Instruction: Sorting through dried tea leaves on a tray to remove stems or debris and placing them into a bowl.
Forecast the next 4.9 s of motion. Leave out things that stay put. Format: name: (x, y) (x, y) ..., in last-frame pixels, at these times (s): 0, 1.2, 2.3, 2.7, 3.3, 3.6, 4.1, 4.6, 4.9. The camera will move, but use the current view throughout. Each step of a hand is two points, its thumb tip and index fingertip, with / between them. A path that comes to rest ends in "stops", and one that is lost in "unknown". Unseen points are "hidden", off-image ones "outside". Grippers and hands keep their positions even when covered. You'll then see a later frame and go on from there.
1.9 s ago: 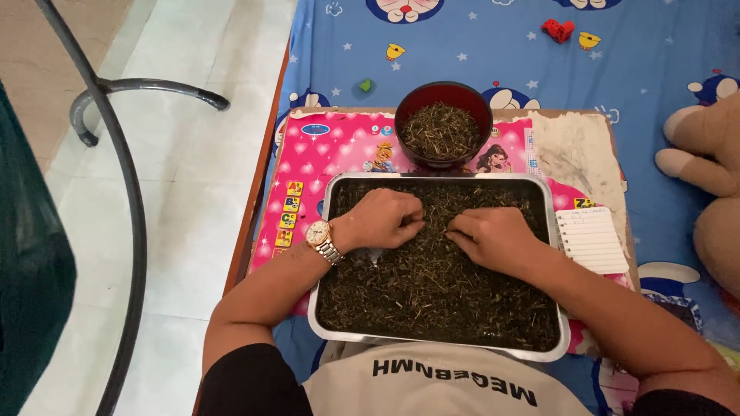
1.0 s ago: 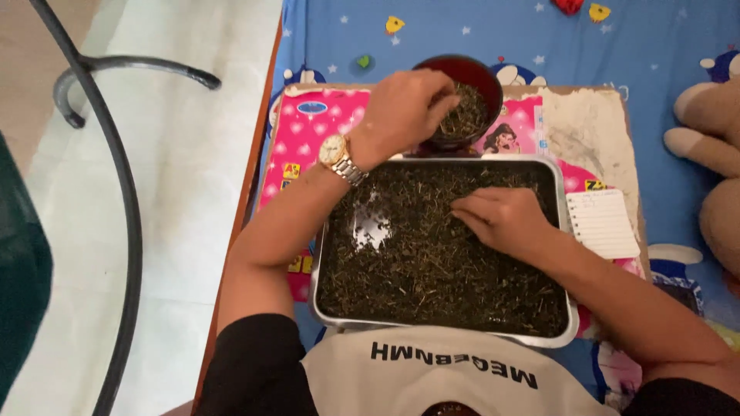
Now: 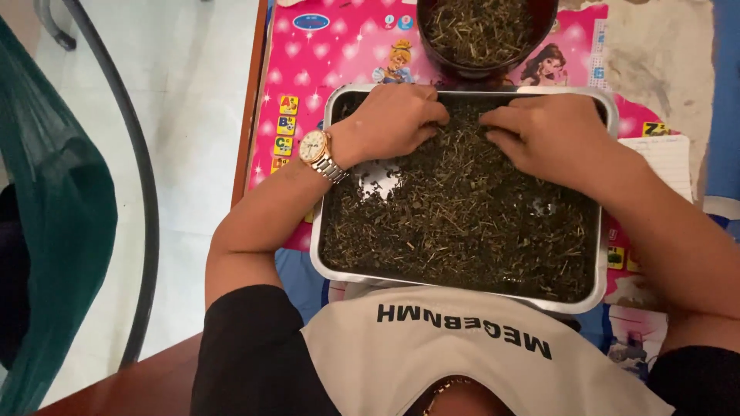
small dried tea stem: hidden hidden hidden hidden hidden (448, 157) (455, 156) (489, 43) hidden
left hand: (432, 129)/(440, 122) (463, 59)/(450, 59) (426, 153)/(432, 147) (426, 154)/(428, 148) (434, 166)/(432, 156) (447, 154)/(437, 160) (450, 154)/(445, 154) (489, 38)/(463, 60) (475, 84)/(483, 67)
right hand: (492, 133)/(484, 123) (472, 147)/(481, 147) (467, 141)/(477, 143) (476, 82)/(479, 46) (460, 180)/(470, 183) (455, 189)/(466, 172) (459, 177)/(473, 179) (452, 188)/(474, 182) (470, 180)/(477, 186)

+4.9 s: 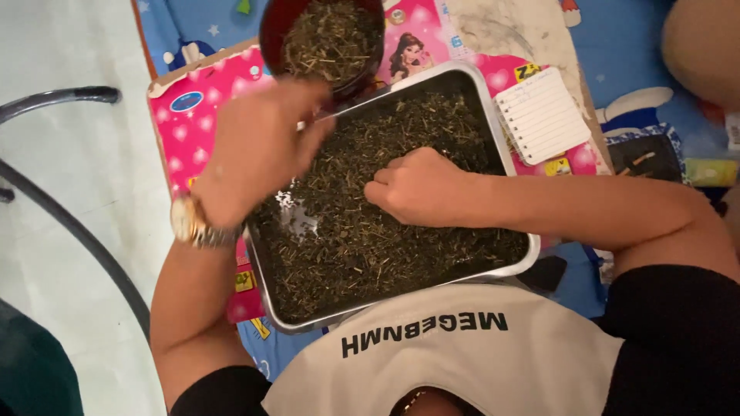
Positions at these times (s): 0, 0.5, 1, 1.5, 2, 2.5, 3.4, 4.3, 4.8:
left hand: (331, 116)/(330, 99) (342, 198)/(342, 192) (346, 193)/(344, 180) (344, 196)/(337, 186) (331, 188)/(334, 184) (335, 183)/(341, 173) (292, 128)/(299, 134) (330, 164)/(325, 165) (312, 177)/(313, 178)
right hand: (383, 191)/(390, 194) (368, 204)/(382, 192) (366, 207)/(372, 191) (366, 202)/(374, 190) (368, 193)/(376, 195) (364, 194)/(375, 192) (368, 150)/(376, 146) (379, 166)/(384, 162) (384, 165)/(385, 161)

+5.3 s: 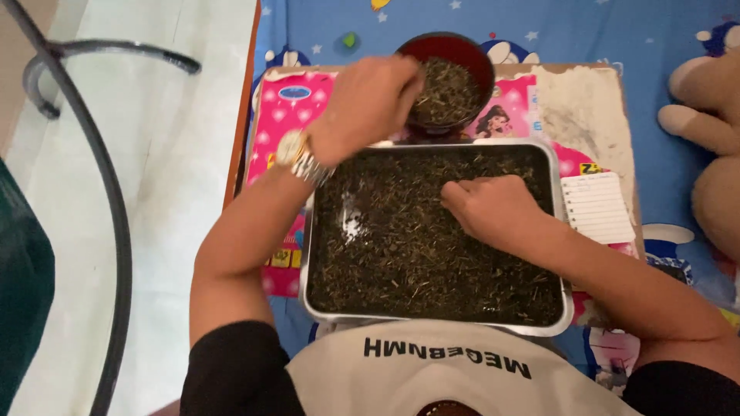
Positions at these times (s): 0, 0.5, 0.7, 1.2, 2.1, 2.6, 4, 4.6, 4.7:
small dried tea stem: (443, 201) (459, 108) (443, 82) hidden hidden hidden hidden hidden hidden
left hand: (415, 84)/(414, 99) (402, 177)/(389, 172) (392, 180)/(382, 173) (382, 168)/(380, 179) (416, 190)/(414, 183) (412, 158)/(406, 164) (421, 182)/(416, 182) stops
right hand: (445, 200)/(460, 201) (463, 113)/(471, 116) (452, 80)/(453, 78) (471, 155)/(469, 153) (452, 193)/(462, 190) (471, 147)/(471, 144) (468, 179)/(473, 185) (462, 189)/(471, 188) (460, 188)/(469, 188)

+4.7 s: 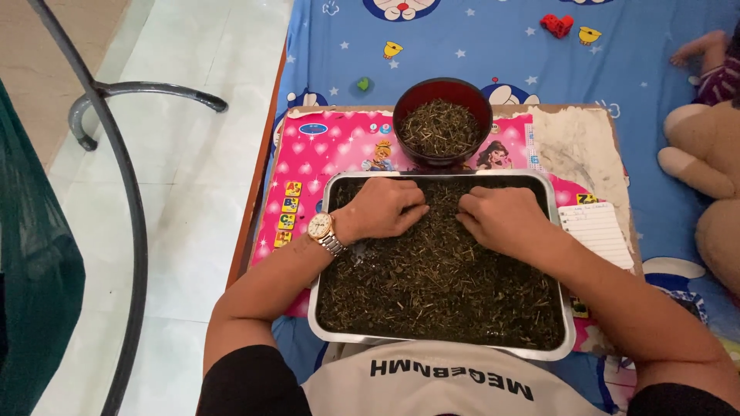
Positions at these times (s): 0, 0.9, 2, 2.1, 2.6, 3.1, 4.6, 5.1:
left hand: (425, 210)/(418, 208) (423, 109)/(424, 118) (410, 215)/(410, 212) (412, 218)/(412, 213) (402, 228)/(409, 217) (410, 222)/(406, 215) (404, 221)/(403, 221) (422, 236)/(426, 235)
right hand: (462, 215)/(470, 214) (469, 193)/(466, 195) (472, 204)/(472, 199) (470, 212)/(473, 207) (465, 219)/(469, 214) (464, 217)/(469, 212) (484, 255)/(471, 250) (466, 246)/(464, 246)

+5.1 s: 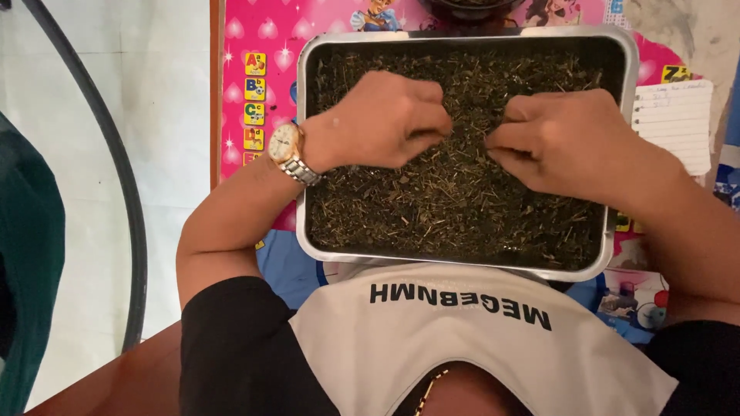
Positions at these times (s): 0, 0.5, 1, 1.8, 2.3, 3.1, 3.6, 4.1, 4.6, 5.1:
small dried tea stem: hidden hidden hidden hidden hidden hidden hidden (464, 105) (471, 72) outside
left hand: (437, 134)/(443, 133) (445, 141)/(444, 127) (435, 136)/(434, 133) outside (435, 97)/(438, 103) (446, 120)/(446, 112) (441, 125)/(444, 118) (453, 109)/(445, 103) (463, 78)/(447, 75) outside
right hand: (496, 147)/(493, 146) (466, 146)/(465, 127) (458, 156)/(461, 136) (458, 156)/(459, 135) (488, 111)/(479, 102) (476, 125)/(470, 119) (481, 133)/(475, 125) (471, 140)/(473, 134) (478, 129)/(478, 125) (478, 124)/(488, 119)

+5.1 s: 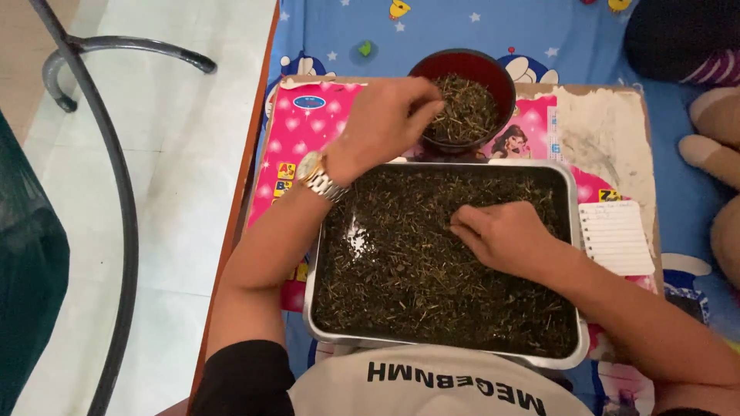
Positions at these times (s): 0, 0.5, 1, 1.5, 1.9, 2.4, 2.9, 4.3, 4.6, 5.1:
left hand: (445, 104)/(441, 107) (406, 120)/(406, 130) (417, 180)/(420, 180) (426, 206)/(433, 207) (431, 181)/(429, 187) (427, 123)/(435, 136) (405, 178)/(400, 181) (402, 194)/(401, 183) (422, 213)/(415, 195) (424, 203)/(427, 193)
right hand: (454, 227)/(461, 224) (480, 101)/(474, 93) (477, 191)/(473, 182) (514, 188)/(511, 181) (504, 200)/(505, 201) (499, 201)/(490, 197) (463, 177)/(456, 173) (446, 176)/(448, 163) (440, 218)/(442, 196) (448, 202)/(455, 204)

